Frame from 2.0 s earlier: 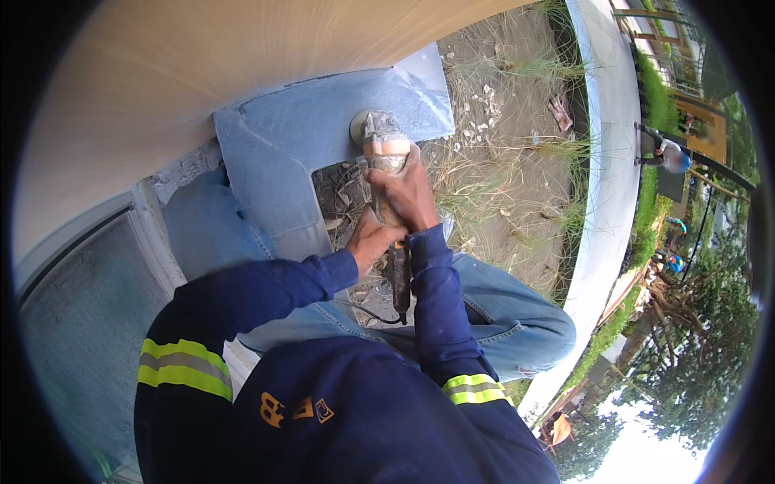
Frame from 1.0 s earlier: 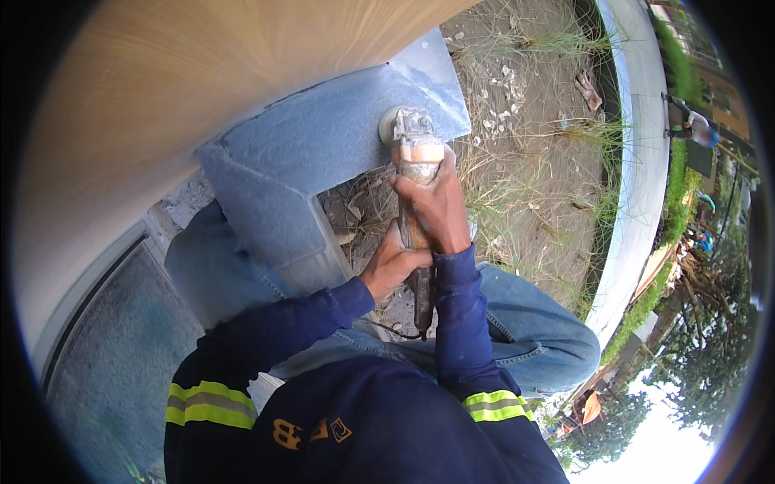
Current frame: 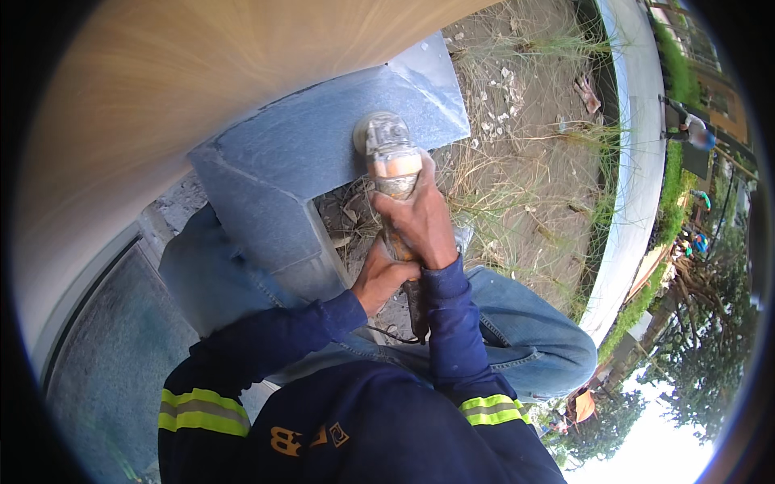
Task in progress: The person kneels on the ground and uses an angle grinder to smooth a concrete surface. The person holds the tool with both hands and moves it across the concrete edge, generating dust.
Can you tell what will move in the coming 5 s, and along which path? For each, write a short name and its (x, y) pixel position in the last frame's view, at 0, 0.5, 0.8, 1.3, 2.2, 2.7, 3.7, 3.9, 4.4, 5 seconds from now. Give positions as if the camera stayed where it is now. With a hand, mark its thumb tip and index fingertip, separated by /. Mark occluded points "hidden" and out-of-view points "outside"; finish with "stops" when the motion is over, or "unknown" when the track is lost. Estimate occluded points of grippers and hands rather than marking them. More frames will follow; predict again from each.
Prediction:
dusty orange corded angle grinder: (398, 215) (392, 209) (395, 214) (418, 218) (416, 207) (436, 212) (415, 234) (420, 218) (422, 196) (394, 168)
left hand: (420, 264)/(423, 234) (419, 258)/(420, 231) (418, 262)/(421, 233) (435, 259)/(432, 229) (432, 252)/(432, 225) (447, 249)/(446, 226) (430, 270)/(431, 244) (432, 261)/(432, 233) (434, 236)/(433, 218) (405, 196)/(409, 187)
right hand: (379, 192)/(418, 156) (374, 186)/(417, 141) (373, 191)/(412, 151) (399, 188)/(434, 156) (395, 176)/(436, 143) (420, 169)/(454, 149) (397, 202)/(437, 168) (405, 186)/(439, 164) (408, 158)/(444, 139) (387, 146)/(432, 122)

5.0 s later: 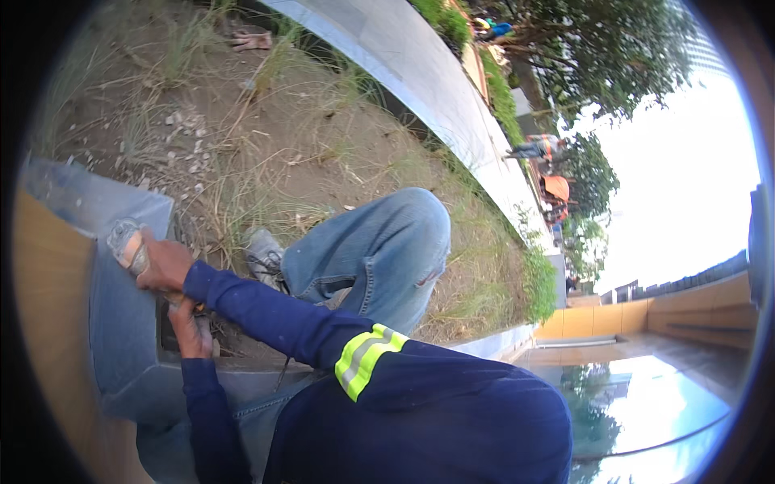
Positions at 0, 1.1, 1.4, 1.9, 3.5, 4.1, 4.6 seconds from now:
dusty orange corded angle grinder: (167, 286) (202, 300) (225, 293) (224, 291) (191, 313) (196, 327) (204, 329)
left hand: (191, 290)/(189, 280) (231, 306)/(223, 292) (256, 305)/(244, 287) (254, 303)/(245, 289) (221, 310)/(212, 295) (230, 320)/(219, 308) (236, 323)/(226, 313)
right hand: (147, 282)/(152, 229) (169, 294)/(173, 240) (191, 287)/(196, 241) (190, 286)/(194, 239) (169, 313)/(163, 257) (176, 328)/(164, 271) (181, 332)/(165, 274)

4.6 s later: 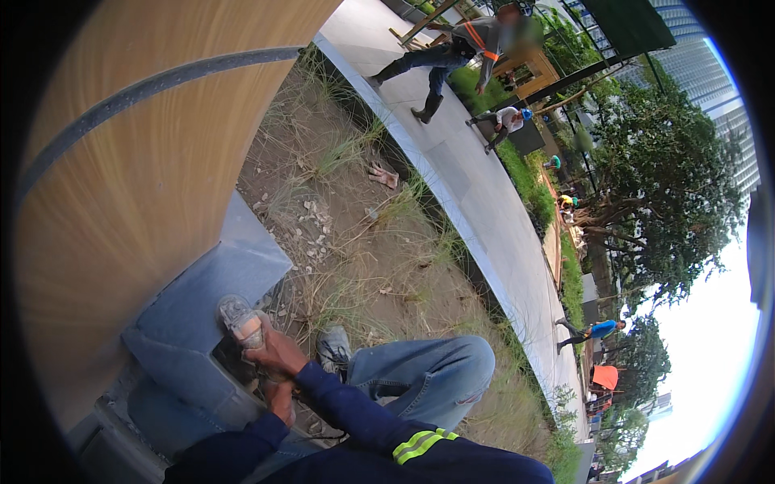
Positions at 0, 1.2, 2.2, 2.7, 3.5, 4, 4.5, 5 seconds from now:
dusty orange corded angle grinder: (266, 361) (268, 337) (259, 341) (258, 340) (266, 344) (263, 353) (257, 364) (248, 373)
left hand: (295, 373)/(290, 363) (294, 352)/(293, 345) (287, 353)/(287, 346) (283, 354)/(282, 346) (286, 355)/(287, 351) (285, 365)/(282, 355) (284, 375)/(278, 365) (273, 380)/(269, 371)
right hand: (249, 348)/(261, 305) (241, 324)/(250, 291) (233, 327)/(242, 296) (228, 329)/(236, 295) (234, 331)/(243, 298) (230, 343)/(237, 308) (225, 358)/(229, 322) (216, 367)/(217, 327)

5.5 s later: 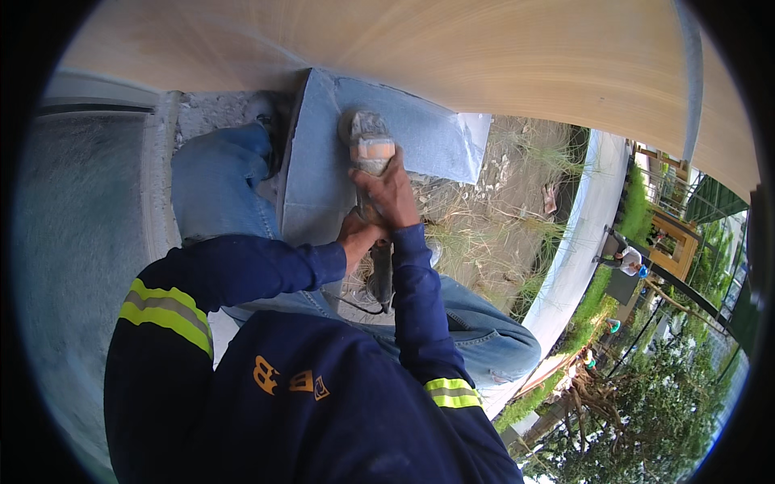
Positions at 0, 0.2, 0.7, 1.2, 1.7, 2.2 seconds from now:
dusty orange corded angle grinder: (375, 201) (382, 184) (383, 187) (378, 194) stops
right hand: (357, 170)/(389, 143) (364, 151)/(393, 134) (367, 152)/(398, 135) (360, 158)/(390, 140) (356, 159)/(386, 140) (365, 159)/(393, 143)

